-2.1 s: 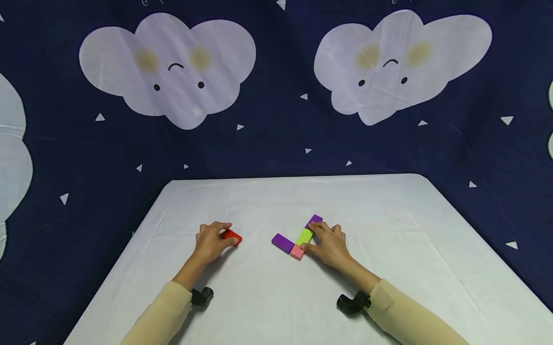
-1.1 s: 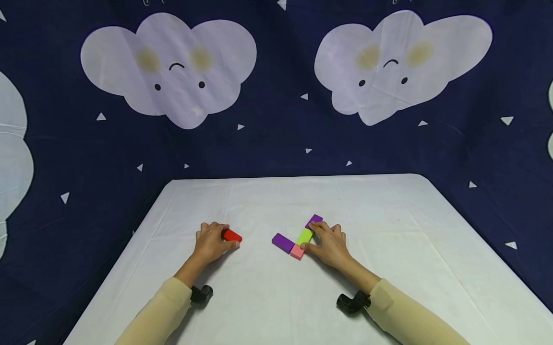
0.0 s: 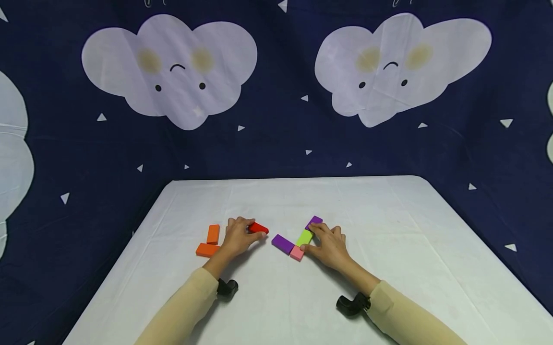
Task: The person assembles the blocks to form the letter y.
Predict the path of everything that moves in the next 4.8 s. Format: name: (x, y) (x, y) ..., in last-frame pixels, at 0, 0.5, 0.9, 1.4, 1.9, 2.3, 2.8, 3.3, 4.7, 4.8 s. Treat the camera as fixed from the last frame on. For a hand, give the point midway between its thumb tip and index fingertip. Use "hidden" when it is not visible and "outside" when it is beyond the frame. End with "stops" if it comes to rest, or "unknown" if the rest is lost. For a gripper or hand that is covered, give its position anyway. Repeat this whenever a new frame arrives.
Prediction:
left hand: (260, 228) (265, 230) (265, 229) (258, 226) (259, 227) (261, 227) (262, 228) (265, 227) (251, 224) (246, 226)

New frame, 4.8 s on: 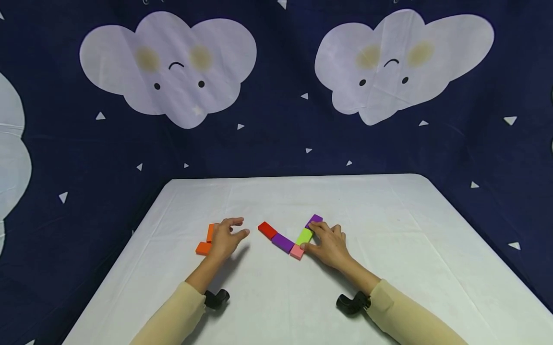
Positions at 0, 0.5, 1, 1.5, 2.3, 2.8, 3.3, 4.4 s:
orange block: (204, 248) (204, 248) (209, 249) (208, 252) (211, 252) (231, 254) (254, 258) (277, 267)
left hand: (246, 225) (219, 234) (205, 245) (203, 252) (207, 254) (229, 257) (252, 263) (277, 269)

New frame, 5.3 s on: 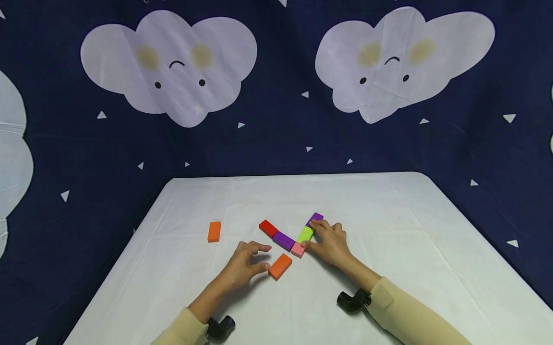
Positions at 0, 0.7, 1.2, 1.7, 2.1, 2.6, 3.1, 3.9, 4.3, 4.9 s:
orange block: (280, 266) (281, 266) (284, 267) (289, 265) stops
left hand: (272, 259) (278, 266) (284, 267) (289, 266) (291, 266) (292, 265) (292, 265) (245, 230) (228, 224) (220, 226)

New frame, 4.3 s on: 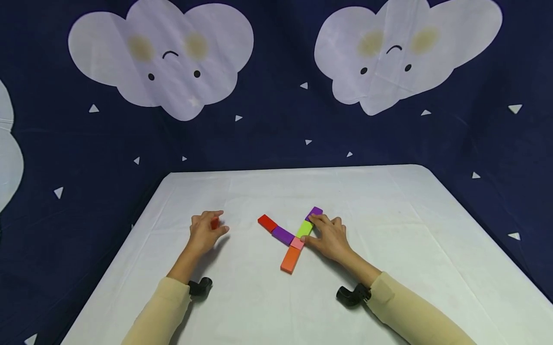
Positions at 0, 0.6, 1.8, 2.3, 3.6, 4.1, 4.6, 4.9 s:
orange block: (214, 224) (213, 225) (212, 226) (211, 225) (261, 275) (266, 282) stops
left hand: (226, 220) (218, 222) (214, 225) (215, 226) (268, 277) (272, 283) (268, 280) (264, 277)

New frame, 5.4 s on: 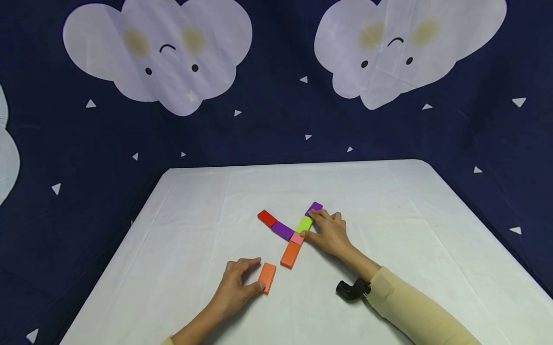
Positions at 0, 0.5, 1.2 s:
orange block: (267, 278) (266, 278) (278, 280)
left hand: (264, 273) (266, 277) (278, 278)

